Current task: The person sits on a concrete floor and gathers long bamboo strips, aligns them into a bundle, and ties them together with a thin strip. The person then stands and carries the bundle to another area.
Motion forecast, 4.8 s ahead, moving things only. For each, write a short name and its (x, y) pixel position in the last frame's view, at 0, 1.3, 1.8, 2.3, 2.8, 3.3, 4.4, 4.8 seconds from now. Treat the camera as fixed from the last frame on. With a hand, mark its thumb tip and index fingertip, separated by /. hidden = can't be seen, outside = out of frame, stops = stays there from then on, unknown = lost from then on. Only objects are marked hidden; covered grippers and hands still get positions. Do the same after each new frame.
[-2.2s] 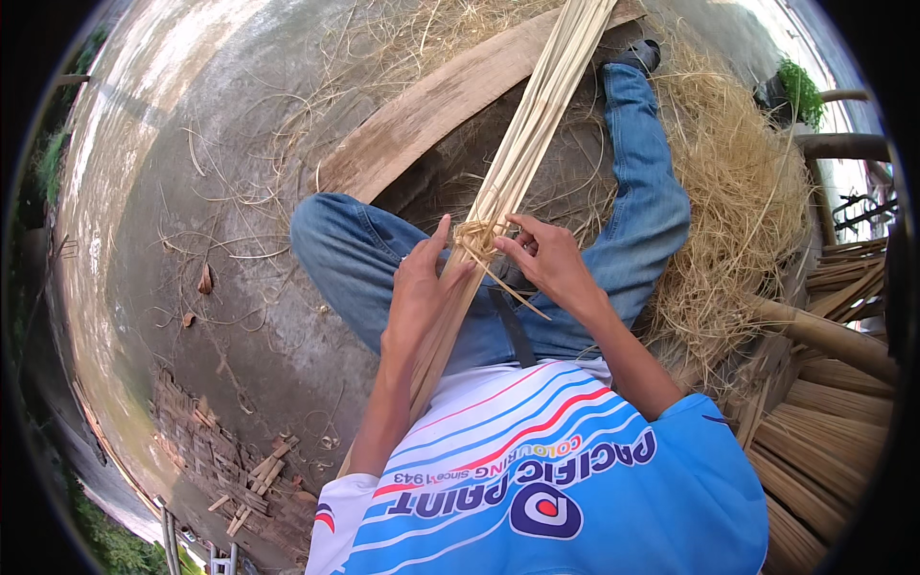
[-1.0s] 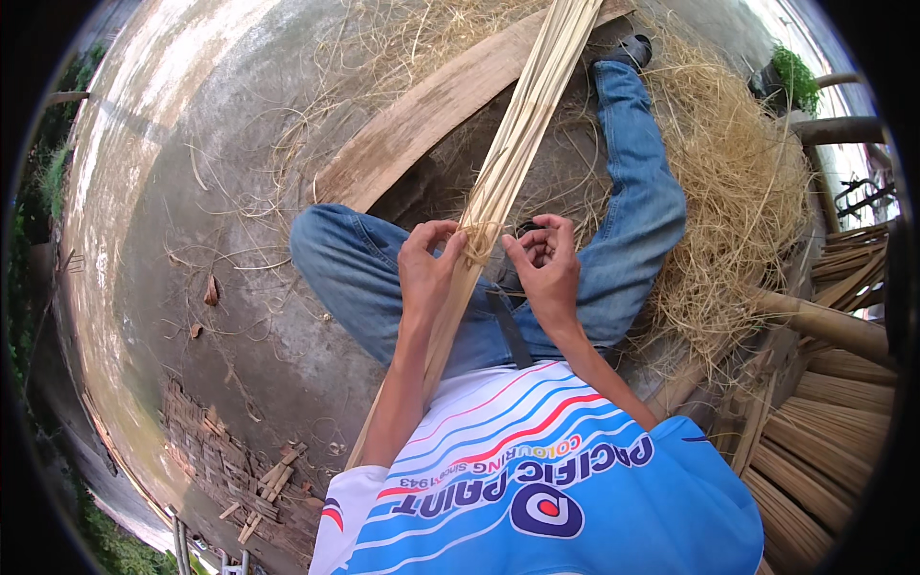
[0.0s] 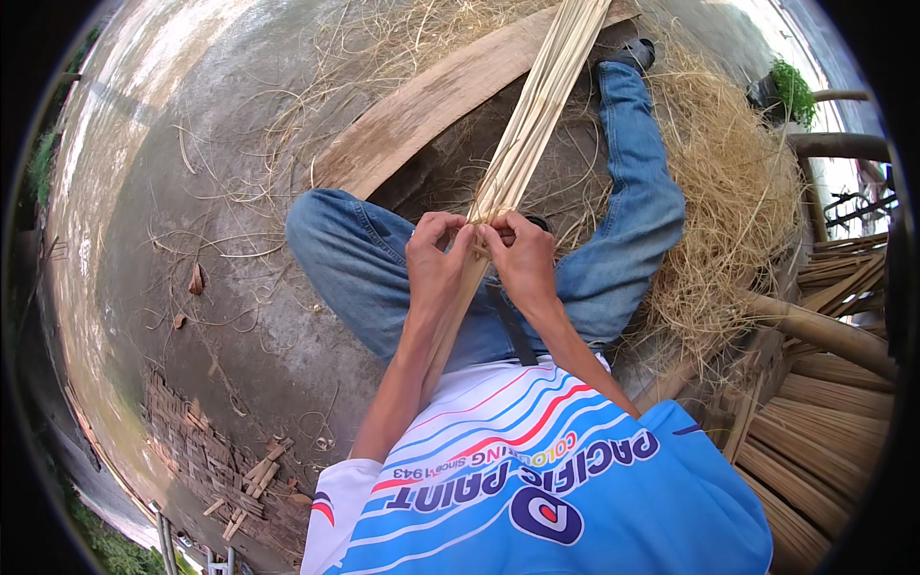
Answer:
left hand: (471, 229)/(464, 222) (472, 232)/(467, 225) (467, 239)/(462, 233) (468, 239)/(465, 232) (465, 241)/(464, 231) (467, 243)/(464, 233) (465, 265)/(454, 235) (466, 264)/(456, 236)
right hand: (482, 228)/(492, 228) (485, 229)/(491, 229) (477, 249)/(483, 247) (479, 246)/(485, 252) (526, 250)/(528, 237) (510, 254)/(514, 251) (507, 227)/(506, 226) (501, 229)/(499, 230)

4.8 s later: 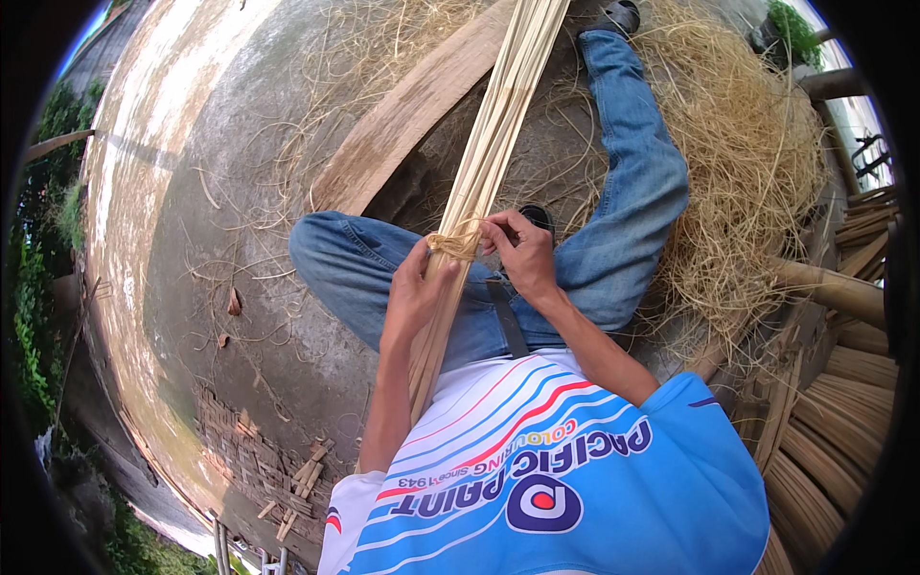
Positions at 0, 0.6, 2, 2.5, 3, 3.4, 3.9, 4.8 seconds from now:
bundle of long bamboo strips: (473, 194) (473, 196) (475, 195) (479, 183) (508, 101) (490, 106) (476, 102) (488, 183)
thin bamboo tying strip: (457, 243) (459, 242) (462, 246) (455, 245) (445, 238) (374, 373) (351, 392) hidden
left hand: (456, 264)/(446, 238) (430, 238)/(441, 229) (433, 213)/(455, 216) (411, 214)/(434, 213) (470, 241)/(463, 252) (399, 381)/(396, 369) (363, 394)/(363, 383) (471, 289)/(455, 293)
right hand: (486, 225)/(486, 226) (481, 236)/(486, 236) (464, 277)/(473, 286) (461, 312)/(462, 307) (556, 174)/(532, 195) (534, 76)/(488, 82) (464, 86)/(446, 88) (539, 173)/(515, 170)

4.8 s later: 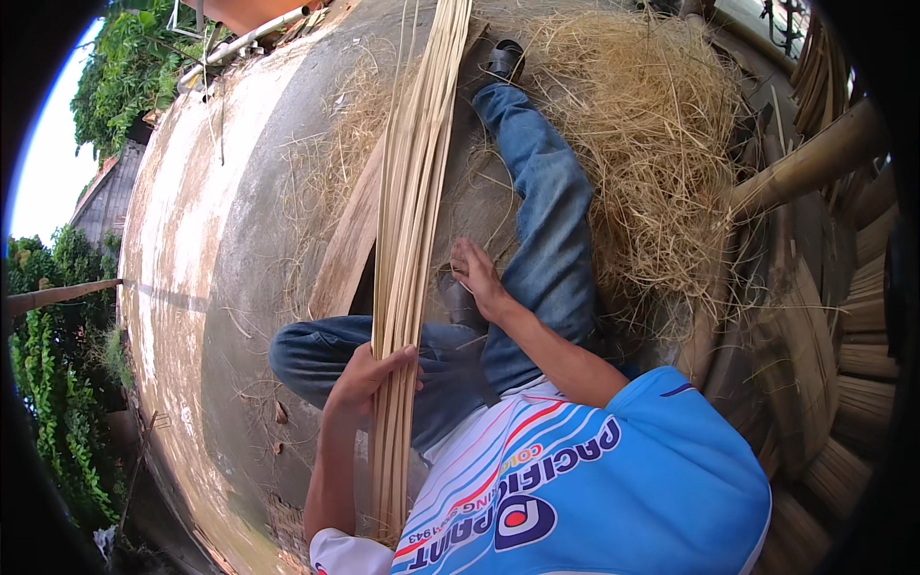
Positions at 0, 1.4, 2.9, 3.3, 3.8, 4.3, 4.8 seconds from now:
bundle of long bamboo strips: (402, 266) (415, 214) outside outside outside outside outside
left hand: (412, 348)/(411, 356) (415, 367)/(419, 364) (63, 332)/(124, 343) (80, 308)/(139, 344) (85, 103)/(129, 160) outside outside
right hand: (463, 239)/(452, 244) (488, 135)/(442, 148) (251, 36)/(205, 96) outside/(243, 23) outside outside outside

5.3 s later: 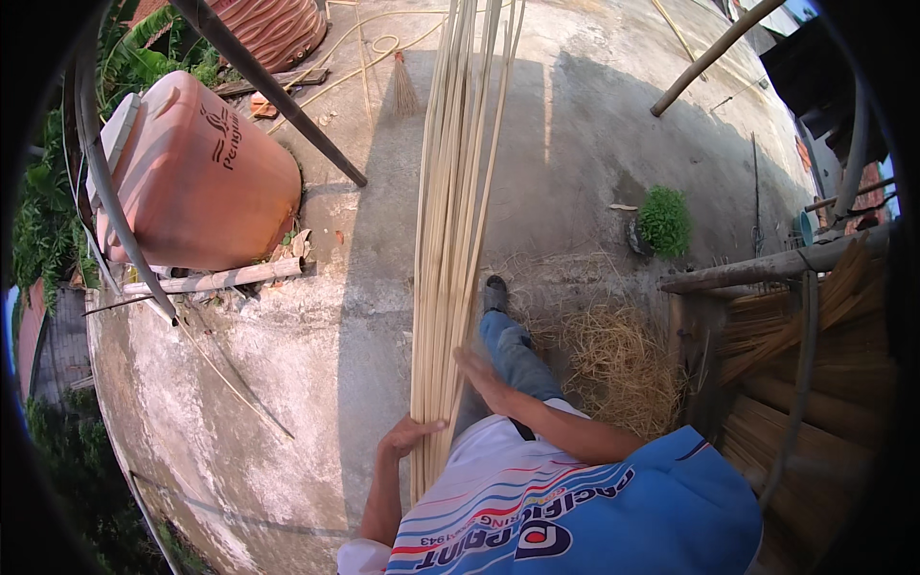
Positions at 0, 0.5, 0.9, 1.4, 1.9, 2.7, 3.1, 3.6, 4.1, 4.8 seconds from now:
bundle of long bamboo strips: (446, 273) (450, 208) (449, 166) (432, 180) (432, 137) (444, 108) (439, 101) (435, 121) (437, 125) (436, 143)
left hand: (444, 424)/(439, 411) (440, 403)/(433, 398) (427, 395)/(422, 393) (381, 332)/(397, 332) (424, 149)/(464, 169) stops
right hand: (460, 348)/(451, 348) (482, 183)/(445, 202) (458, 169)/(422, 188) (433, 195)/(398, 217) (432, 211)/(409, 223) (492, 36)/(496, 44) (428, 26)/(442, 31) (468, 67)/(470, 71) (484, 63)/(488, 72) (459, 137)/(462, 132)

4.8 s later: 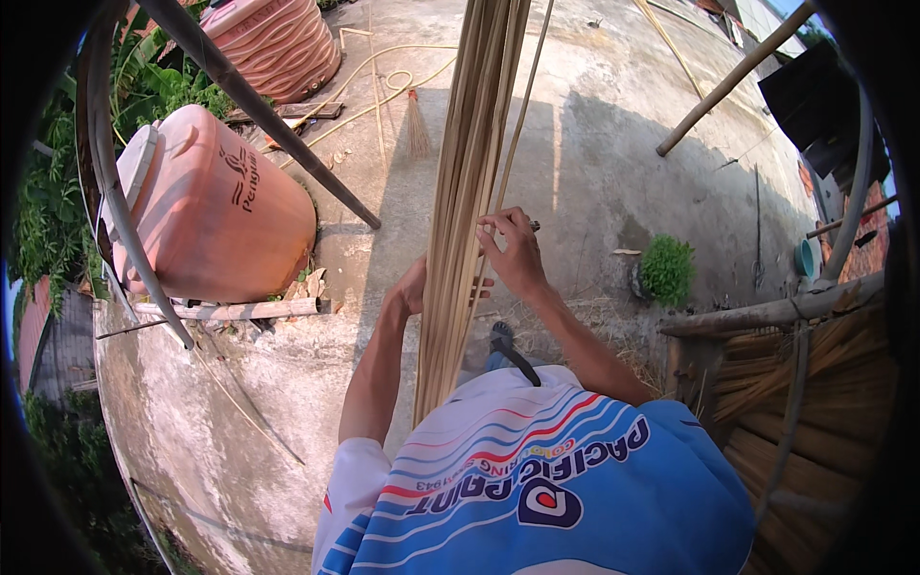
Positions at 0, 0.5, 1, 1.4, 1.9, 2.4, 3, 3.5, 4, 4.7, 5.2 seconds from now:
bundle of long bamboo strips: (460, 230) (456, 240) (458, 233) (466, 235) (470, 239) (463, 245) (460, 189) (456, 168) (423, 72) (499, 80) (532, 29)
left hand: (444, 238)/(481, 254) (447, 247)/(474, 259) (442, 248)/(467, 255) (444, 249)/(470, 262) (447, 251)/(472, 259) (444, 247)/(476, 260) (431, 271)/(463, 273) (461, 331)/(458, 327) (455, 67)/(459, 84) (451, 215)/(463, 235) (507, 119)/(512, 141)
right hand: (482, 229)/(484, 223) (477, 221)/(482, 218) (447, 285)/(451, 281) (448, 296)/(461, 292) (451, 285)/(464, 287) (486, 263)/(495, 270) (526, 276)/(513, 275) (439, 398)/(424, 388) (397, 298)/(386, 290) (499, 121)/(491, 130) (535, 51)/(526, 60)

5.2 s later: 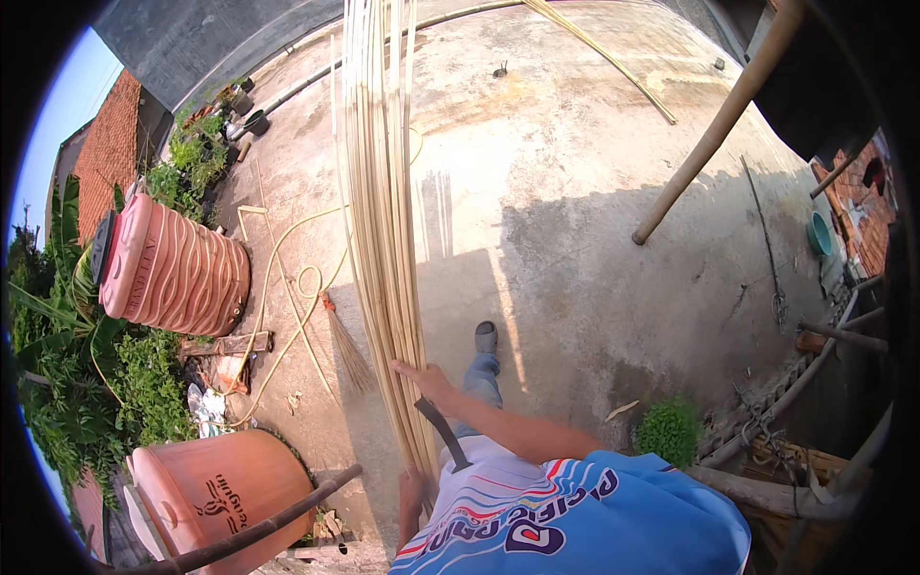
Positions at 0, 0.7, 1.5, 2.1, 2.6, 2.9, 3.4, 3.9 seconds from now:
bundle of long bamboo strips: (385, 266) (423, 109) (495, 42) (515, 16) (533, 1) outside stops
left hand: (410, 462)/(428, 476) (428, 243)/(417, 261) (497, 102)/(492, 114) (523, 41)/(519, 50) (539, 18)/(539, 30) (543, 11)/(542, 21) outside/(553, 4) outside
right hand: (394, 367)/(392, 372) (422, 176)/(419, 190) (493, 64)/(490, 72) (516, 32)/(514, 38) (537, 12)/(538, 19) (539, 5)/(540, 12) outside/(544, 5) outside/(550, 1)

